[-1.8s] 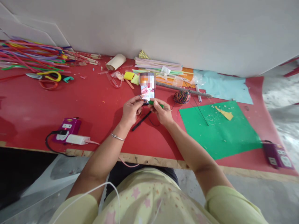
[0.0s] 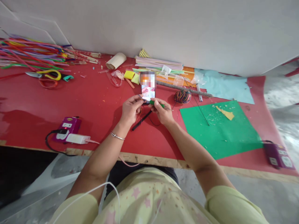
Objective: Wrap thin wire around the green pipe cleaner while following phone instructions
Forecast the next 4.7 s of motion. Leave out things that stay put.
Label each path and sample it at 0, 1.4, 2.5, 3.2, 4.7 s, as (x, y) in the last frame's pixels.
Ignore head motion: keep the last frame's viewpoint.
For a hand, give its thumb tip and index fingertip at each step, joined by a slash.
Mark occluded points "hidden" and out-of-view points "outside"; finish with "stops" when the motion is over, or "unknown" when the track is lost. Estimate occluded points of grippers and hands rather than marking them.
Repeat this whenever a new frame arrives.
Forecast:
green pipe cleaner on thin wire: (156, 103) (153, 106) (154, 107) (152, 104) (144, 96)
left hand: (144, 101)/(143, 96) (146, 99)/(142, 95) (144, 103)/(143, 98) (140, 97)/(139, 97) (132, 92)/(131, 94)
right hand: (155, 101)/(151, 100) (150, 103)/(147, 99) (151, 105)/(148, 102) (147, 109)/(147, 99) (148, 109)/(145, 104)

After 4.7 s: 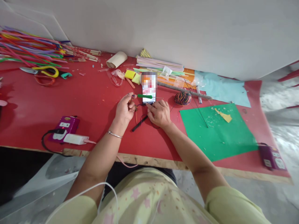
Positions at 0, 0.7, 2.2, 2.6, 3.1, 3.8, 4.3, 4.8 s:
green pipe cleaner on thin wire: (145, 96) (145, 96) (146, 98) (146, 99) (147, 99) (149, 102) (151, 102) (159, 106)
left hand: (133, 93)/(132, 95) (132, 94)/(131, 94) (135, 93)/(133, 95) (135, 93)/(133, 95) (135, 94)/(134, 95) (138, 95)/(136, 97) (139, 96)/(137, 98) (148, 102)/(146, 99)
right hand: (149, 110)/(146, 104) (147, 108)/(144, 102) (148, 108)/(145, 102) (148, 108)/(145, 102) (148, 109)/(148, 109) (149, 109)/(147, 105) (149, 108)/(149, 105) (156, 103)/(152, 101)

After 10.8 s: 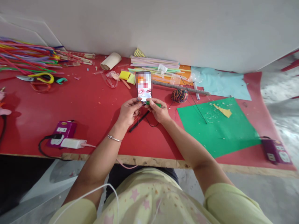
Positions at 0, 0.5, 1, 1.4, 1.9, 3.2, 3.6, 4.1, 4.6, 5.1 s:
right hand: (150, 102)/(147, 100) (150, 102)/(147, 100) (150, 102)/(147, 100) (150, 102)/(147, 100) (150, 102)/(147, 100) (150, 102)/(147, 101) (149, 103)/(146, 100) (144, 107)/(142, 103) (147, 104)/(145, 102) (148, 104)/(146, 101)

